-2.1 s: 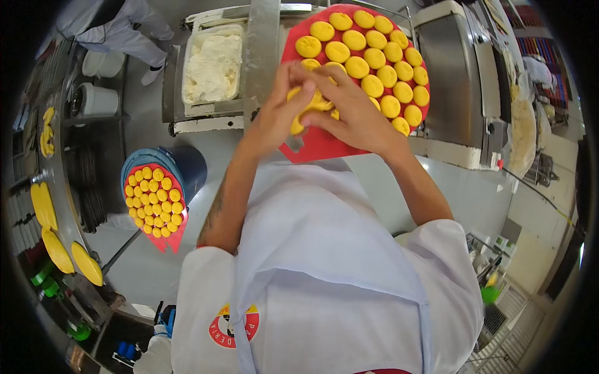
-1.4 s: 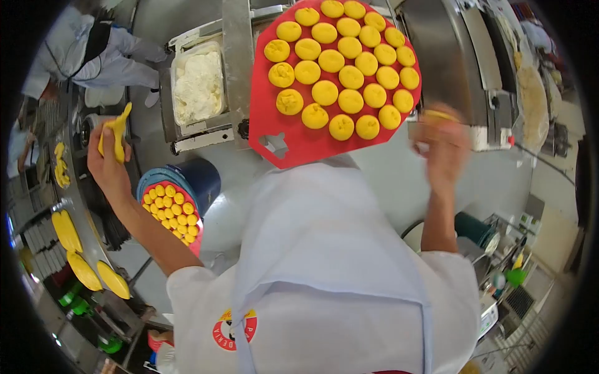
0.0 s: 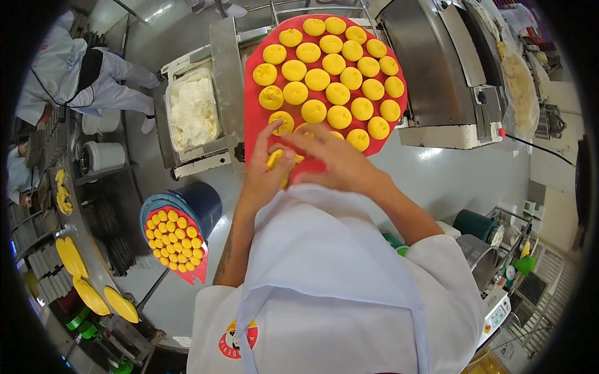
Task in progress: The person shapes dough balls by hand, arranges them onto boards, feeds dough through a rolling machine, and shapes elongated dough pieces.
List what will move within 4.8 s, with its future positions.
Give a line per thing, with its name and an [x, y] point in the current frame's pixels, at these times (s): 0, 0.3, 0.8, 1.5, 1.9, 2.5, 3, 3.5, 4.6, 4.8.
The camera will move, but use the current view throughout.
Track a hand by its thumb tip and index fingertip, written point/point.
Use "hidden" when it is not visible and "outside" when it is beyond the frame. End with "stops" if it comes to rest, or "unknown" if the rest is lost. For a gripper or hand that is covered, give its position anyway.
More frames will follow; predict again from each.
lump of yellow dough: [282, 163] [310, 183] [158, 147] [202, 148] [231, 116] [167, 134] [222, 120] [222, 103] [348, 160] [164, 132]
left hand: [290, 152]/[279, 123] [332, 190]/[331, 133] [158, 146]/[153, 130] [206, 151]/[207, 140] [239, 116]/[234, 95] [156, 129]/[161, 125] [219, 114]/[224, 113] [220, 95]/[225, 88] [332, 157]/[335, 147] [148, 130]/[155, 127]
right hand: [295, 174]/[289, 145] [324, 198]/[316, 175] [363, 106]/[350, 97] [268, 72]/[261, 70] [252, 125]/[244, 108] [410, 43]/[393, 27] [287, 27]/[287, 25] [289, 30]/[288, 25] [380, 167]/[379, 154] [448, 69]/[427, 69]

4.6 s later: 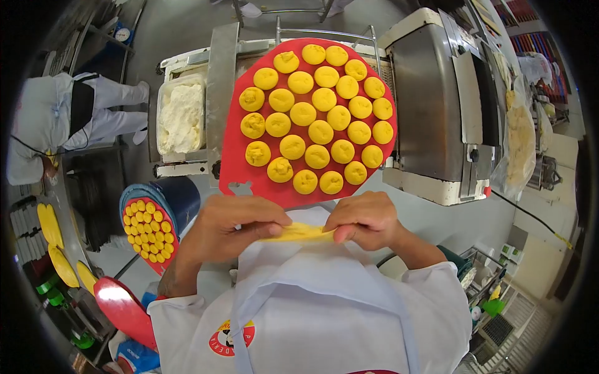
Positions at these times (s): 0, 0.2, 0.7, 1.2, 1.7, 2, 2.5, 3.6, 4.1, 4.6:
lump of yellow dough: [296, 232] [140, 162] [181, 157] [183, 163] [297, 154] [370, 198] [298, 98] [221, 135] [226, 140] [304, 101]
left hand: [281, 228]/[285, 219] [125, 158]/[132, 155] [187, 163]/[182, 151] [189, 170]/[186, 156] [314, 156]/[307, 134] [376, 201]/[378, 193] [298, 103]/[307, 86] [203, 122]/[228, 141] [211, 124]/[235, 145] [321, 98]/[303, 64]
right hand: [326, 243]/[329, 230] [429, 160]/[406, 154] [259, 76]/[257, 66] [269, 82]/[260, 79] [310, 175]/[305, 143] [397, 211]/[400, 197] [390, 113]/[385, 107] [322, 37]/[322, 25] [317, 50]/[317, 44] [323, 127]/[311, 89]

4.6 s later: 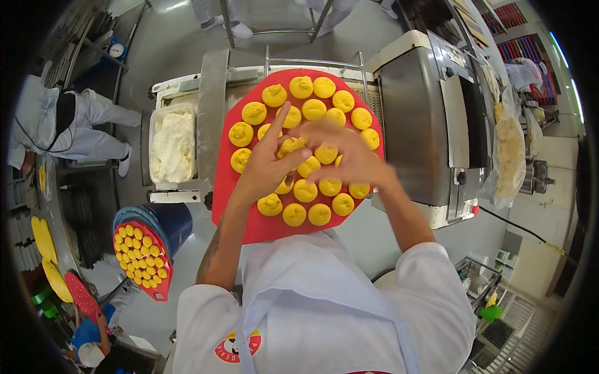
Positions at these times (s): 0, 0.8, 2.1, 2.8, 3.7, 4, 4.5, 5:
lump of yellow dough: [291, 146] [257, 169] hidden hidden hidden hidden hidden hidden
yellow dough ball: [343, 101] [343, 101] [343, 101] [345, 96] [494, 131] hidden hidden hidden
yellow dough ball: [254, 113] [254, 113] [254, 113] [254, 113] [418, 176] [462, 191] [471, 217] [544, 196]
yellow dough ball: [300, 87] [300, 87] [300, 87] [300, 87] [300, 87] [300, 87] [304, 87] [313, 85]
yellow dough ball: [324, 87] [324, 87] [324, 87] [324, 87] [324, 87] [324, 87] [324, 87] [349, 108]
left hand: [307, 144]/[290, 106] [261, 171]/[268, 155] [245, 187]/[249, 171] [237, 112]/[221, 101] [425, 183]/[429, 152] [425, 168]/[420, 142] [311, 76]/[298, 68] [323, 83]/[308, 78]
right hand: [310, 171]/[297, 135] [326, 86]/[327, 83] [359, 96]/[359, 94] [337, 103]/[350, 95] [453, 174]/[458, 154] [468, 197]/[474, 177] [484, 222]/[478, 204] [545, 199]/[550, 200]

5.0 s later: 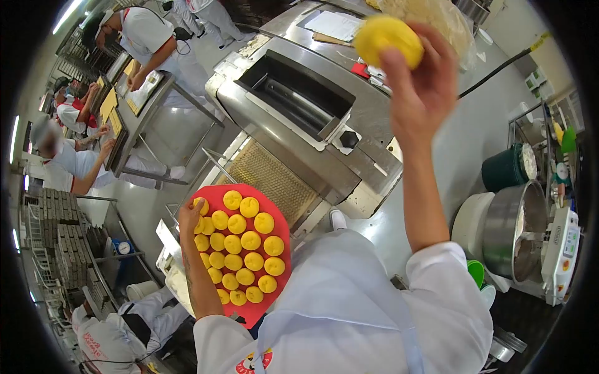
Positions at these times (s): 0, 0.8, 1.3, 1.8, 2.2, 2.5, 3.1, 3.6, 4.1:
yellow dough ball: [199, 206] [321, 10] hidden hidden hidden hidden hidden hidden hidden
yellow dough ball: [208, 214] [229, 236] [282, 223] [350, 157] [278, 74] [277, 96] hidden hidden hidden
yellow dough ball: [232, 199] [232, 199] [232, 199] [216, 203] [243, 216] [286, 183] [298, 132] hidden hidden
yellow dough ball: [249, 207] [249, 207] [249, 207] [249, 207] [249, 207] [251, 206] [255, 204] [328, 205] [353, 170]
yellow dough ball: [264, 223] [264, 223] [264, 223] [264, 223] [264, 223] [264, 223] [264, 223] [268, 222] [250, 246]
left hand: [201, 200]/[194, 204] [190, 218]/[216, 206] [254, 212]/[264, 195] [213, 193]/[208, 191] [238, 212]/[230, 197] [270, 200]/[250, 175] [259, 211]/[249, 200] [272, 229]/[260, 216] [247, 247]/[240, 234]
right hand: [383, 47]/[411, 23] [304, 15]/outside [282, 232]/[277, 208] [356, 162]/[358, 128] [299, 72]/[299, 51] [293, 189]/[283, 160] [320, 163]/[321, 139] [328, 193]/[315, 194] [364, 164]/[351, 148]

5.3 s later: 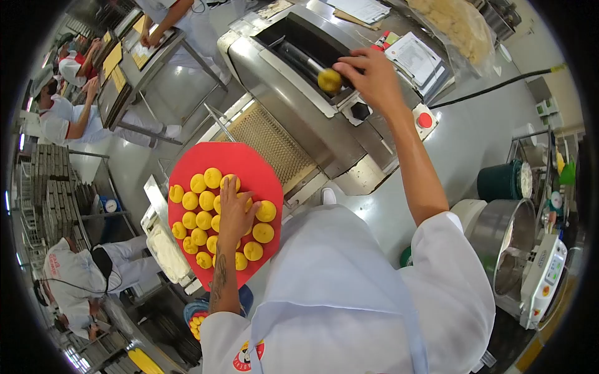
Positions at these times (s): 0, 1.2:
yellow dough ball: [265, 211] [307, 176]
left hand: [259, 208]/[249, 189] [176, 186]/[174, 188]
right hand: [344, 63]/[344, 55] [302, 175]/[288, 166]

